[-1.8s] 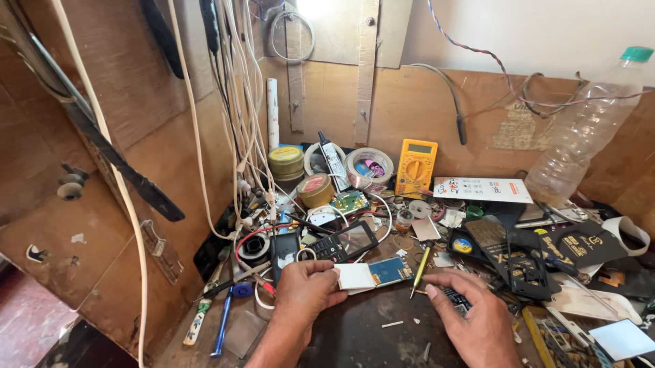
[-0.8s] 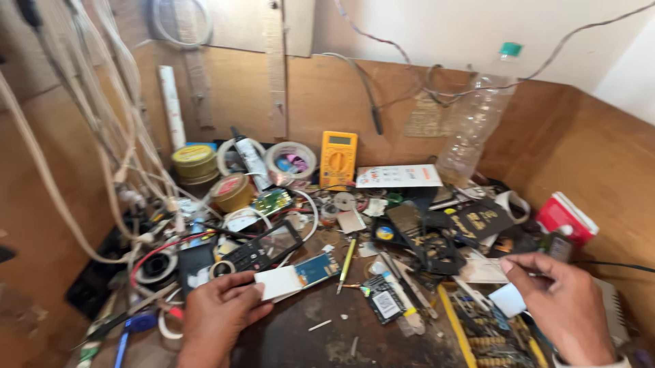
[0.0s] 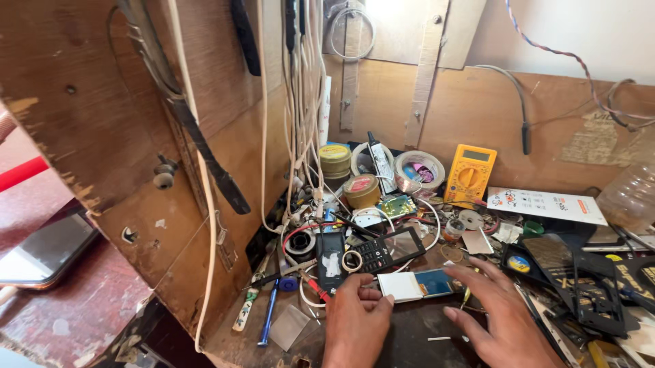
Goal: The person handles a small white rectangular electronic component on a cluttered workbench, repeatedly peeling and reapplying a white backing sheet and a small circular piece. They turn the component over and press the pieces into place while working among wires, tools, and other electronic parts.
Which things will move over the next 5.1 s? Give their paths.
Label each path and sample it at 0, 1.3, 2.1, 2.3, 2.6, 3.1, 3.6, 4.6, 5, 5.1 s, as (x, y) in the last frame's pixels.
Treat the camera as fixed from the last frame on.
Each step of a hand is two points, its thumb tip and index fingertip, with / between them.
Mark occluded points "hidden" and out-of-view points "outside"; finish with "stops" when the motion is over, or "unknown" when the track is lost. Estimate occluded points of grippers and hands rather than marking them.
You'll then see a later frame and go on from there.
blue phone circuit board with white display panel: (414, 285) (408, 311) stops
left hand: (389, 300)/(370, 281) (361, 345)/(347, 299) (385, 344)/(365, 283) (390, 342)/(369, 286) (389, 344)/(360, 274) (386, 342)/(357, 276) (387, 342)/(359, 278) (392, 348)/(357, 274) stops
right hand: (453, 312)/(452, 270) (433, 327)/(414, 263) (554, 319)/(562, 282) (551, 319)/(557, 286) (519, 324)/(529, 291) (474, 340)/(478, 303) (422, 363)/(416, 321) outside/(399, 319) outside/(403, 313) outside/(404, 310)

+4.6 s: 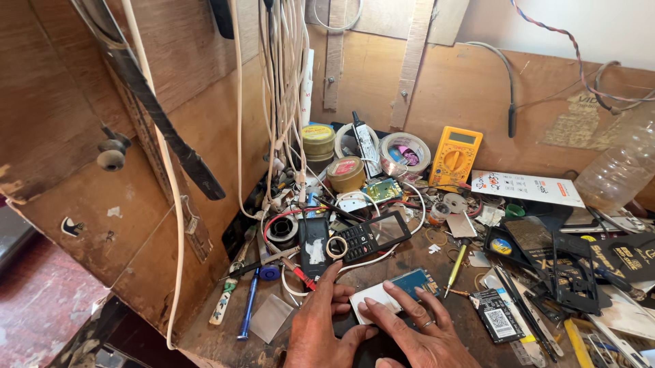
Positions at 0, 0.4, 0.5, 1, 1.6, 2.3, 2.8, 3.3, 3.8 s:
blue phone circuit board with white display panel: (393, 294) (393, 294) (393, 294) (393, 294) (393, 294) (399, 276) (408, 261) stops
left hand: (373, 331)/(338, 259) (371, 331)/(338, 258) (370, 329)/(337, 258) (369, 324)/(335, 259) (366, 321)/(335, 264) (376, 303)/(353, 247) (390, 285)/(367, 234) (389, 279)/(365, 239) (381, 271)/(367, 243)
right hand: (378, 364)/(380, 302) (382, 360)/(383, 296) (382, 357)/(384, 293) (390, 339)/(396, 287) (387, 329)/(379, 299) (494, 302)/(502, 266) (577, 286)/(585, 260) (492, 329)/(526, 315) (493, 326)/(515, 325)

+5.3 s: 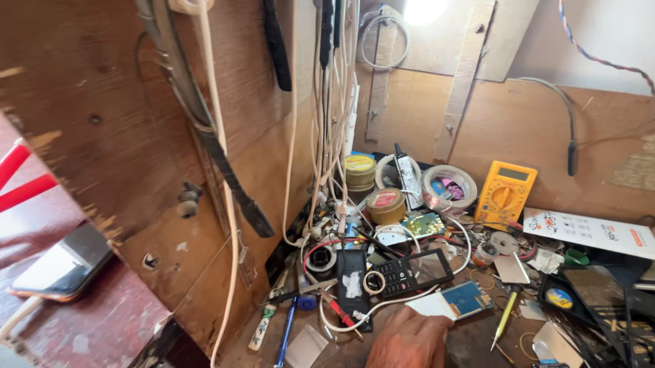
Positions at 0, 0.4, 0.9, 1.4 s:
left hand: (439, 338)/(445, 323) (410, 318)/(413, 292) (346, 327)/(346, 304) (411, 338)/(418, 308)
right hand: (525, 365)/(548, 355) outside outside outside

